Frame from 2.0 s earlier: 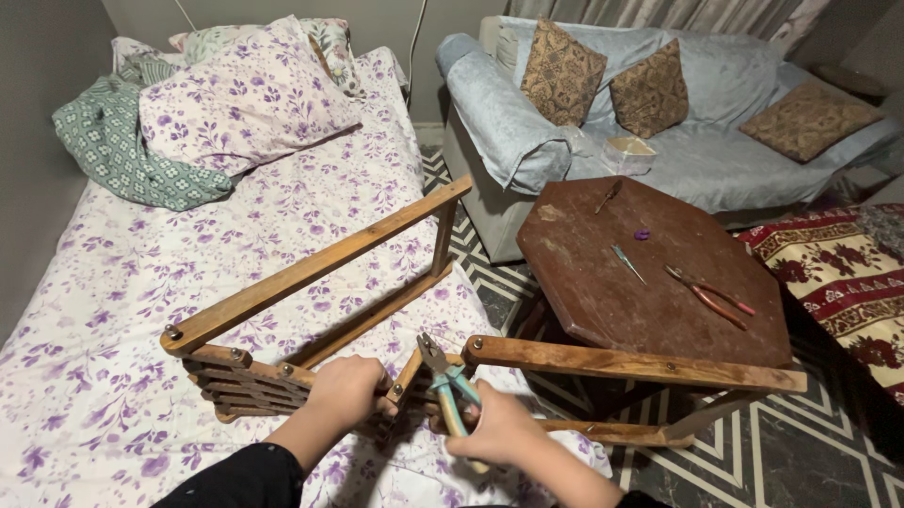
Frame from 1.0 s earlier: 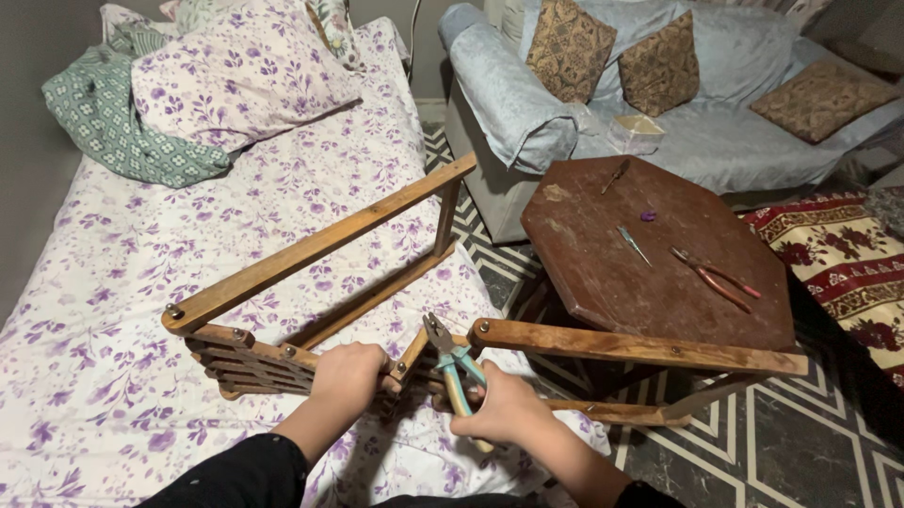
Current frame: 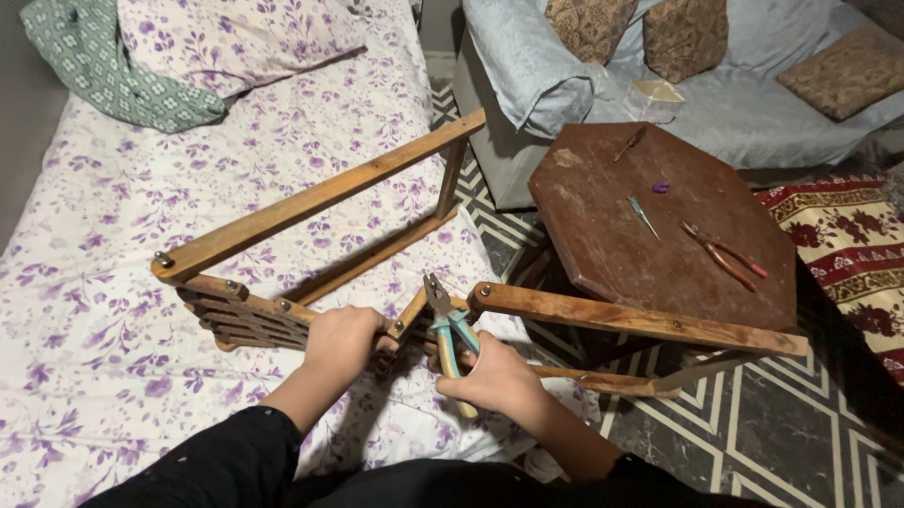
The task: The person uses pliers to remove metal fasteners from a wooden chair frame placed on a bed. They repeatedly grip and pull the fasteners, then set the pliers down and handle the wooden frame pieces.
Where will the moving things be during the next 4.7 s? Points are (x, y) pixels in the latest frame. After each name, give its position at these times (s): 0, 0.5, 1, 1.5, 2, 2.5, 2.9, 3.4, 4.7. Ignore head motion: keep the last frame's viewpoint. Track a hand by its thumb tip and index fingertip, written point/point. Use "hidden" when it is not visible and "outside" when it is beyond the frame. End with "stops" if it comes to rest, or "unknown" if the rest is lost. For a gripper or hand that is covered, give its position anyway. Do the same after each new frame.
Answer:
left hand: (396, 345)/(379, 339) (407, 347)/(393, 336) (406, 347)/(392, 335) (410, 343)/(395, 334) (408, 344)/(396, 333) (409, 338)/(398, 327) stops

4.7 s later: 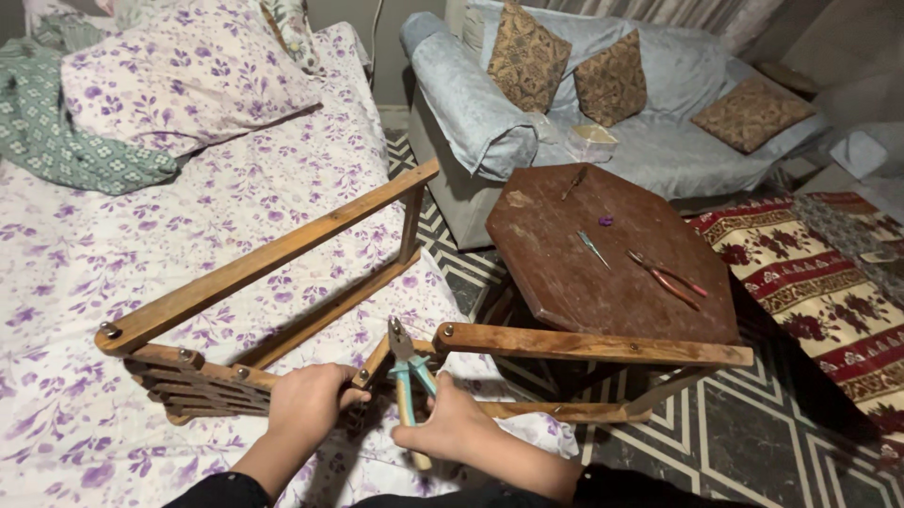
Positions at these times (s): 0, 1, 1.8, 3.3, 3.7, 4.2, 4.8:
teal and cream handled pliers: (408, 367) (419, 367) (423, 366) (467, 344) (512, 360) (509, 355) (498, 335)
wooden folding chair frame: (347, 391) (350, 389) (349, 388) (347, 391) (338, 380) (334, 350) (324, 330)
left hand: (370, 396)/(356, 382) (369, 399)/(357, 385) (369, 400)/(356, 384) (369, 405)/(353, 392) (322, 364)/(310, 303) (229, 325)/(218, 281) (150, 369)/(83, 328)
right hand: (398, 434)/(440, 389) (424, 431)/(447, 394) (429, 428)/(452, 407) (468, 402)/(475, 378) (509, 395)/(510, 399) (508, 388)/(506, 392) (521, 368)/(492, 368)

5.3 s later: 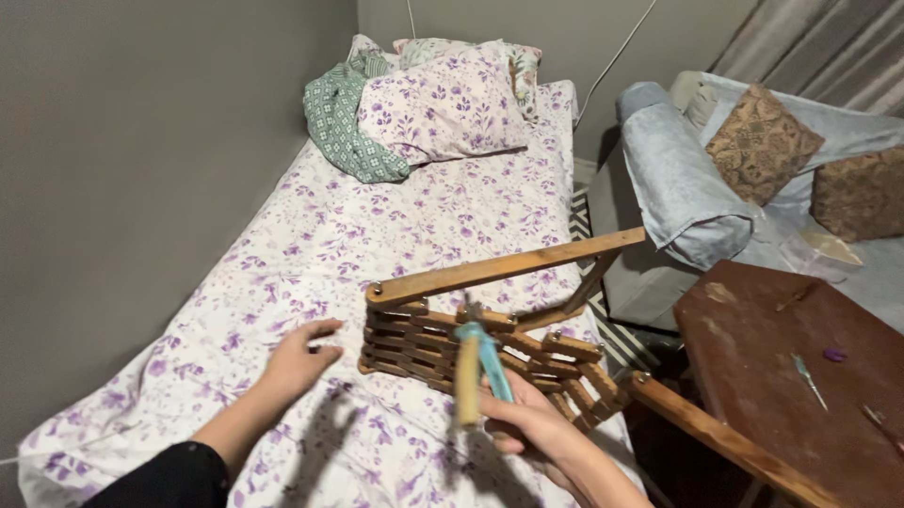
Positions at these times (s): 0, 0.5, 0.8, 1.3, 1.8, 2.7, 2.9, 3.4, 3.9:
teal and cream handled pliers: (473, 341) (404, 322) (389, 312) (376, 220) (438, 265) (298, 280) (284, 289) (360, 276) (362, 281)
wooden folding chair frame: (503, 358) (503, 358) (503, 358) (473, 384) (478, 370) (395, 382) (404, 420) (476, 445) (465, 409)
left hand: (345, 346)/(341, 321) (405, 351)/(411, 349) (391, 333)/(399, 344) (395, 227)/(394, 236) (455, 288)/(422, 300) (324, 313)/(277, 322) (324, 323)/(267, 338) (399, 299)/(356, 313) (405, 300)/(357, 317)
right hand: (480, 400)/(478, 388) (408, 359)/(424, 347) (477, 358)/(489, 333) (845, 458)/(819, 479) outside (654, 325)/(668, 324) (596, 260)/(602, 256) (518, 233)/(534, 216) (565, 266)/(561, 263)

